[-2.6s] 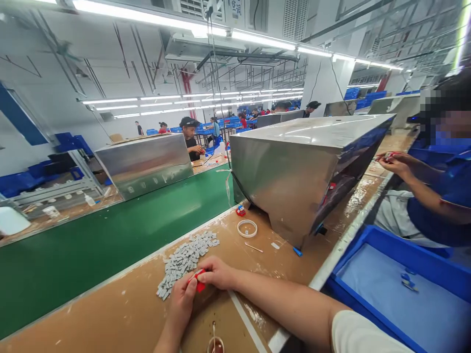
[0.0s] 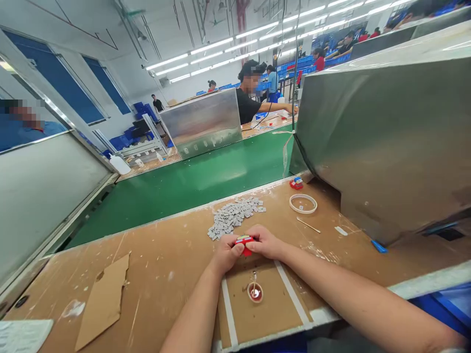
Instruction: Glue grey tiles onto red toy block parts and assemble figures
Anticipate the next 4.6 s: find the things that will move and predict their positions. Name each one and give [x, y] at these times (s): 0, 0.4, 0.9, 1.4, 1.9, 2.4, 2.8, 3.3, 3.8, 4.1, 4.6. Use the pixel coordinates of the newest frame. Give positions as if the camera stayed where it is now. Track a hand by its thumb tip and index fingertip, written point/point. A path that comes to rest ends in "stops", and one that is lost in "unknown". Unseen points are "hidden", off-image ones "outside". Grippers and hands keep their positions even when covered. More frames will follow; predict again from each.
red toy block figure with blue top: [245, 245] [247, 243] [231, 250] [220, 256] [224, 252] [233, 247] [245, 244] [278, 229] [275, 229] [246, 234] [221, 243]
left hand: [243, 245]/[236, 253] [243, 245]/[236, 254] [243, 246]/[237, 254] [244, 247]/[237, 255] [244, 247]/[237, 255] [243, 248]/[238, 255] [243, 245]/[239, 251] [240, 239]/[237, 221] [239, 232]/[234, 220] stops
right hand: [242, 247]/[255, 247] [242, 247]/[256, 246] [243, 247]/[256, 247] [245, 247]/[258, 247] [244, 248]/[257, 247] [243, 248]/[257, 247] [241, 246]/[255, 244] [241, 243]/[237, 223] [239, 239]/[233, 223] [241, 232]/[233, 232] [243, 233]/[235, 232]

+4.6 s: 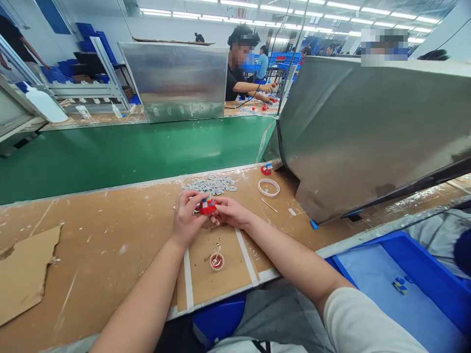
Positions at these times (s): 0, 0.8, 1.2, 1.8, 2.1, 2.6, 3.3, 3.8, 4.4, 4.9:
red toy block figure with blue top: [207, 206] [211, 210] [223, 165] [229, 154] [258, 131] stops
red toy block figure with blue and yellow top: [266, 169] [266, 169] [266, 169] [266, 169] [266, 169] [258, 160] [212, 141] [218, 137] [219, 142] [212, 157]
left hand: [207, 206]/[208, 195] [211, 208]/[215, 199] [209, 201]/[208, 192] [211, 204]/[212, 206] [211, 205]/[211, 206] [212, 203]/[210, 204] [209, 204]/[209, 204] [210, 202]/[210, 202] [213, 206]/[214, 212] [214, 206]/[214, 211]
right hand: [214, 207]/[204, 207] [218, 213]/[209, 209] [217, 173]/[220, 164] [225, 161]/[226, 159] [229, 167]/[224, 165] [250, 165]/[253, 162] [212, 158]/[205, 148] [221, 161]/[218, 159] [213, 144]/[217, 141] [207, 162]/[212, 150]

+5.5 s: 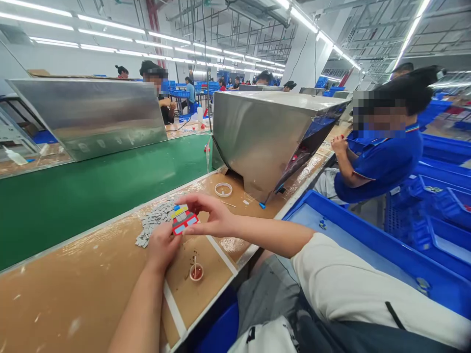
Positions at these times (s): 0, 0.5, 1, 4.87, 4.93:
red toy block figure with blue and yellow top: [183, 219] [191, 245] [187, 227] [222, 175] [222, 175]
right hand: [181, 238]/[172, 205] [192, 278]/[172, 230] [186, 244]/[177, 213] [186, 238]/[201, 234] [188, 246]/[204, 238]

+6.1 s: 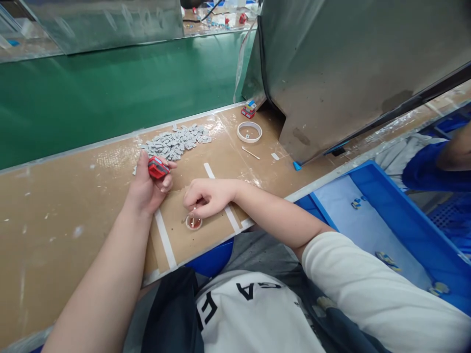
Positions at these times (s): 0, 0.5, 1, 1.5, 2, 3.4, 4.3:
red toy block part with light blue windows: [158, 168] [159, 168] [157, 170] [172, 182] [176, 183] [144, 167] [162, 175]
glue swab stick: [194, 212] [196, 197] [198, 211] [189, 172] [186, 178] [193, 214] [193, 214]
small grey tile: hidden hidden hidden hidden hidden [175, 160] [166, 167]
left hand: [147, 142]/[165, 164] [163, 157]/[167, 158] [152, 146]/[169, 171] [179, 163]/[172, 190] [182, 167]/[170, 194] [142, 148]/[154, 175] [156, 156]/[161, 183]
right hand: [191, 216]/[205, 208] [189, 191]/[209, 186] [196, 209]/[208, 201] [192, 161]/[209, 168] [187, 169]/[206, 175] [175, 160]/[179, 159] [165, 169]/[173, 171]

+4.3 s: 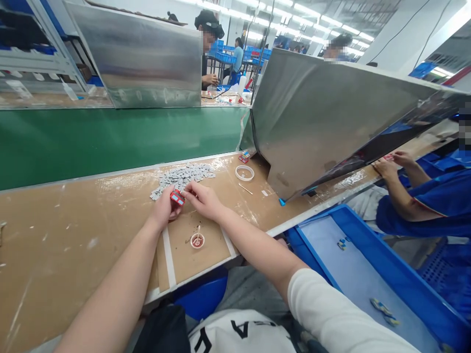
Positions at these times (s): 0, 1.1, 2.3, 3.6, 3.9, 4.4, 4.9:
red toy block part with light blue windows: [177, 198] [178, 197] [179, 201] [171, 209] [173, 210] [177, 210] [173, 198]
left hand: [175, 183]/[175, 205] [179, 185]/[177, 207] [183, 186]/[177, 208] [171, 189]/[161, 205] [177, 191]/[171, 206] [182, 191]/[171, 210] [174, 180]/[182, 197]
right hand: [182, 194]/[186, 196] [180, 202]/[186, 203] [186, 201]/[184, 204] [178, 209]/[179, 210] [181, 212]/[181, 212] [184, 213]/[186, 216] [183, 203]/[189, 207]

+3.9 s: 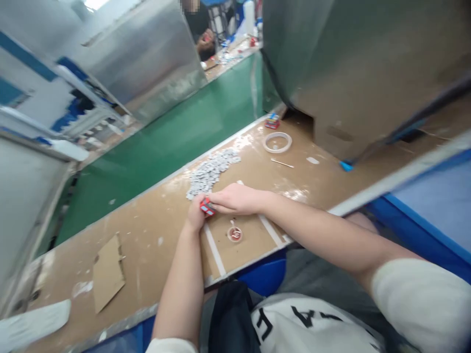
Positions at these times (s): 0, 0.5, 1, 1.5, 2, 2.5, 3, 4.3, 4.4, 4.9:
red toy block part with light blue windows: [207, 207] [211, 207] [203, 196] [199, 195] [204, 197] [213, 199] [215, 199] [215, 203] stops
glue swab stick: [233, 227] [233, 227] [233, 227] [234, 225] [233, 223] [222, 196] [218, 191] [216, 195] [217, 192] [214, 196]
left hand: [206, 189]/[205, 203] [208, 189]/[206, 206] [198, 180]/[212, 193] [189, 179]/[206, 190] [200, 181]/[210, 191] [210, 183]/[215, 193] [214, 184]/[219, 197] [220, 191]/[225, 201] stops
right hand: [213, 208]/[214, 207] [218, 208]/[220, 210] [212, 201]/[220, 201] [228, 229]/[240, 220] [231, 227]/[240, 221] [218, 184]/[237, 188] [213, 183]/[230, 188] [209, 182]/[227, 188] [211, 178]/[227, 186] [206, 188]/[224, 190]

